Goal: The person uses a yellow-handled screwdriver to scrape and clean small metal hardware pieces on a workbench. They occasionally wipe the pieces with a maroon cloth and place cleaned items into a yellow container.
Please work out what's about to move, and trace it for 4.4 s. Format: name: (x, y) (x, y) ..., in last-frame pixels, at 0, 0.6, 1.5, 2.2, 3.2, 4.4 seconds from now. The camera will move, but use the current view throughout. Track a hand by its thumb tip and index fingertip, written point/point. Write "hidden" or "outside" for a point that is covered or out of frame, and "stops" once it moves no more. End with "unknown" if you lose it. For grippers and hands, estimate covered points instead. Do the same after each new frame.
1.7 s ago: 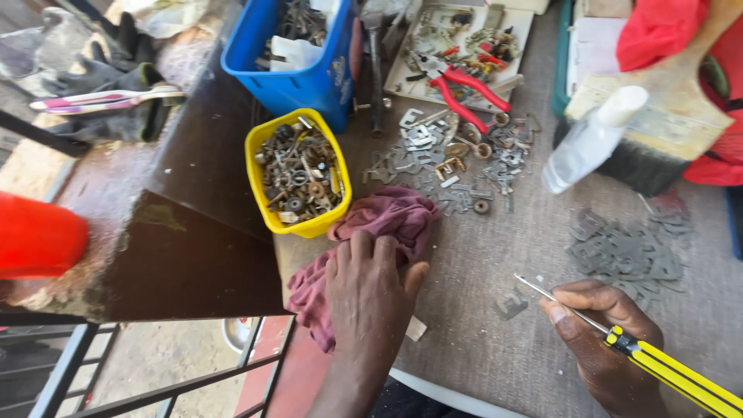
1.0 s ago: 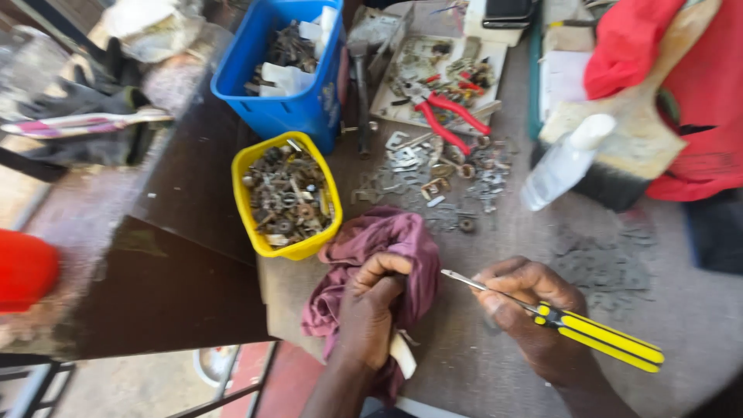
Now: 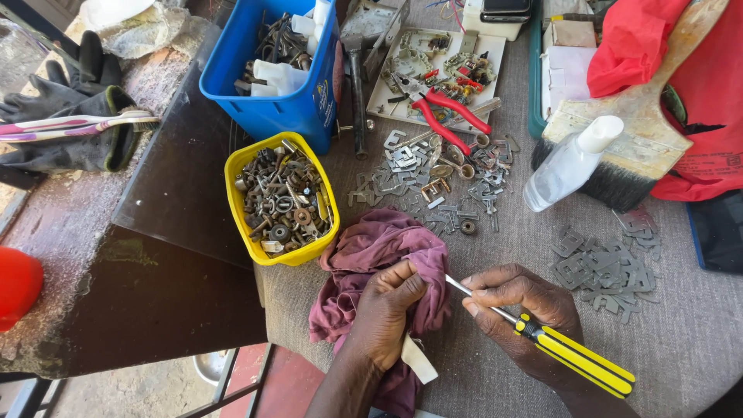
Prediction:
yellow-handled screwdriver: (534, 330) (689, 348) (522, 375) stops
maroon cloth: (377, 279) (395, 269) (401, 299) (382, 278) (371, 278) (385, 282)
flat E-shaped metal plate: (500, 325) (500, 325) (528, 305) (478, 305) (439, 288) (450, 278)
left hand: (435, 272)/(439, 281) (394, 287)/(404, 260) (531, 320)/(524, 324) (448, 303)/(413, 286) (409, 278)/(421, 288) (438, 292)/(444, 295)
right hand: (469, 309)/(474, 305) (606, 320)/(621, 312) (575, 316)/(558, 316) (493, 304)/(497, 307) (437, 307)/(434, 282) (456, 289)/(452, 276)

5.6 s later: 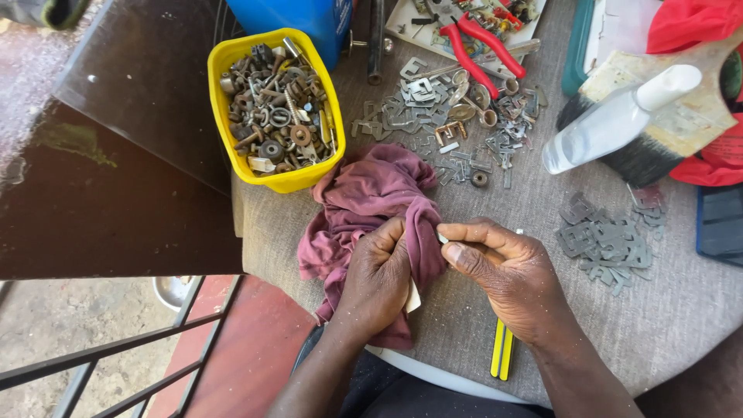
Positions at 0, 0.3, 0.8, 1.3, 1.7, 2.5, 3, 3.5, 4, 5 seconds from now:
maroon cloth: (369, 226) (369, 225) (365, 224) (368, 221) (371, 222) (373, 218) (383, 220) (370, 229) (377, 226) (387, 221)
flat E-shaped metal plate: (442, 239) (442, 244) (442, 252) (441, 261) hidden hidden (443, 228) (458, 210) (471, 231) hidden
left hand: (420, 226)/(438, 234) (437, 246)/(448, 236) (422, 229)/(427, 249) (426, 233)/(410, 261) (426, 232)/(433, 221) (431, 236)/(422, 256) (408, 218)/(424, 268) (382, 217)/(425, 250) (419, 243)/(426, 264) (370, 211)/(362, 206)
right hand: (445, 254)/(438, 230) (446, 246)/(446, 219) (442, 254)/(443, 243) (438, 266)/(436, 248) (431, 258)/(432, 249) (439, 271)/(435, 276) (452, 255)/(448, 260) (471, 238)/(464, 240) (477, 257)/(475, 264) (498, 298)/(531, 329)

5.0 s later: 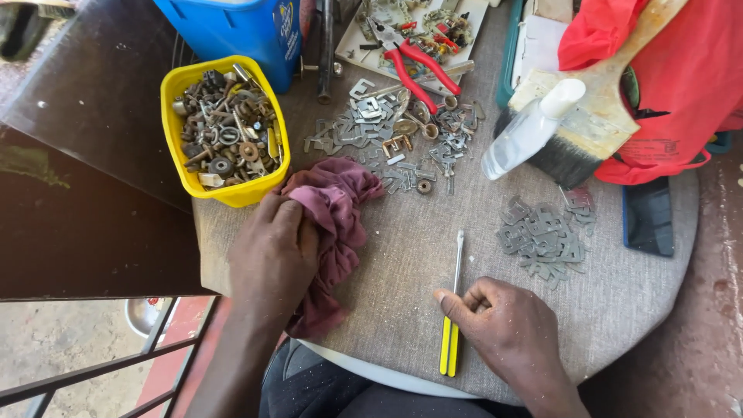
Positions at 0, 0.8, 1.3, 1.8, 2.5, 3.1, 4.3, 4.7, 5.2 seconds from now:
yellow-handled screwdriver: (454, 308) (486, 302) (486, 301) (488, 291) (492, 275) (489, 276) (551, 280) (532, 279) (530, 302)
maroon cloth: (329, 226) (305, 223) stops
flat E-shaped metal plate: hidden hidden hidden hidden (410, 232) hidden (414, 279) (420, 284) (429, 285)
left hand: (309, 217)/(304, 214) (378, 223)/(371, 221) (367, 126)/(373, 125) (363, 112)/(368, 117) (400, 207)/(412, 194) (399, 234)/(404, 217) (408, 289)/(400, 279) (417, 283)/(404, 282) (431, 288)/(416, 280)
right hand: (438, 295)/(470, 323) (500, 298)/(481, 297) (487, 311)/(476, 297) unknown

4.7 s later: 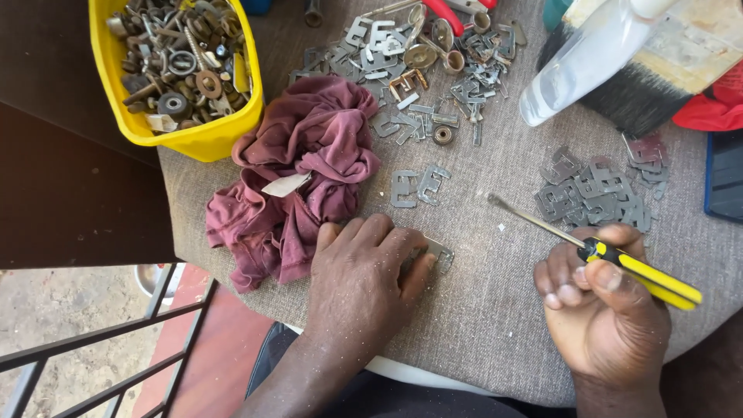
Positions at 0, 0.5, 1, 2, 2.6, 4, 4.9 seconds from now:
yellow-handled screwdriver: (594, 251) (588, 281) (574, 338) (530, 356) (529, 344) (534, 317) (582, 282)
flat E-shaped metal plate: (437, 254) (448, 255) (453, 251) (452, 254) (456, 257) (452, 255) (459, 228)
left hand: (432, 253)/(416, 252) (451, 260)/(432, 250) (462, 272)/(439, 248) (455, 271)/(447, 244) (456, 272)/(448, 248) (453, 269)/(448, 248) (466, 252)/(443, 245)
right hand: (594, 277)/(609, 247) (576, 294)/(561, 257) (517, 306)/(525, 300) (483, 307)/(501, 319) (483, 302)/(496, 309) (487, 282)/(500, 287) (523, 257)/(517, 241)

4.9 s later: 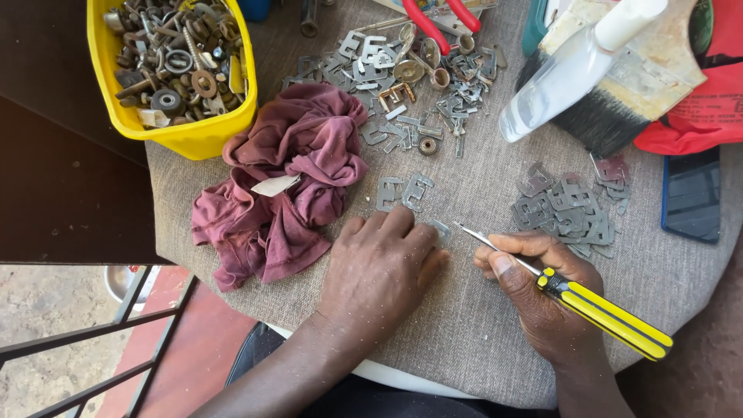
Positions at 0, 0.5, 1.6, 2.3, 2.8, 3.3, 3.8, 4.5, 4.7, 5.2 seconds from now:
yellow-handled screwdriver: (550, 282) (520, 321) (520, 297) (524, 312) (512, 314) (504, 310) (507, 315) (507, 318) (496, 308) (494, 295)
flat E-shaped metal plate: (439, 231) (443, 239) (447, 237) (451, 243) (442, 234) (440, 232) (442, 238) (444, 240) (437, 233) (441, 235)
left hand: (445, 253)/(423, 246) (435, 247)/(426, 247) (438, 249)/(419, 255) (433, 248)/(416, 249) (432, 243)/(421, 247) (432, 245)/(416, 247) (430, 243)/(417, 243) (434, 247)/(421, 250) stops
right hand: (497, 259)/(492, 244) (478, 287)/(481, 282) (482, 272)/(486, 268) (482, 274)/(484, 270) (473, 279)/(478, 279) (475, 277)/(477, 274) (471, 276)/(474, 273) (472, 280)/(473, 275) (469, 276)/(468, 273) (470, 268)/(465, 260)

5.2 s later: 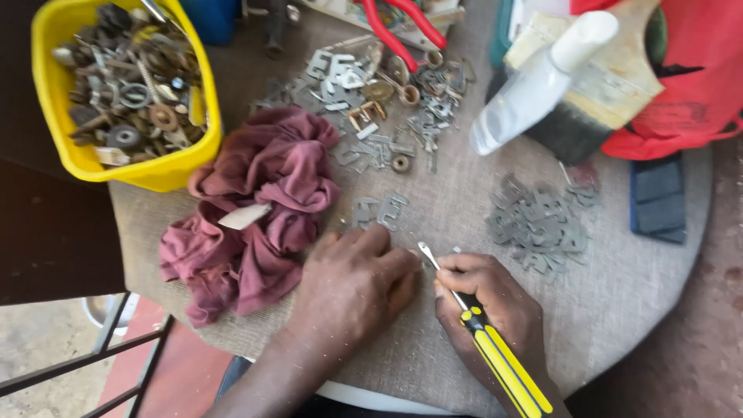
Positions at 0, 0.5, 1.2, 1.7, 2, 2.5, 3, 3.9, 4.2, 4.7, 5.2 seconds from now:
yellow-handled screwdriver: (472, 318) (476, 326) (489, 357) (542, 362) (484, 346) (482, 346) (487, 357) (537, 371) (527, 366) (486, 350) (473, 349)
flat E-shaped metal plate: (419, 258) (418, 256) (423, 267) (412, 264) (413, 265) (410, 275) (417, 276) (428, 282) (392, 271) (397, 282) (402, 283)
left hand: (412, 272)/(398, 274) (407, 267)/(395, 272) (409, 273)/(396, 276) (386, 264)/(388, 265) (403, 264)/(391, 263) (402, 267)/(387, 276) (397, 264)/(386, 273) (427, 287)/(409, 282) (386, 303)/(386, 306) (391, 288)/(383, 289) (385, 288)/(392, 289)
right hand: (448, 291)/(443, 284) (449, 303)/(448, 296) (455, 315)/(451, 306) (489, 324)/(491, 312) (446, 310)/(449, 305) (443, 308)/(446, 304) (441, 316)/(448, 314) (492, 317)/(500, 318) (478, 321)/(482, 321) (438, 323)/(441, 318) (429, 318)/(434, 319)

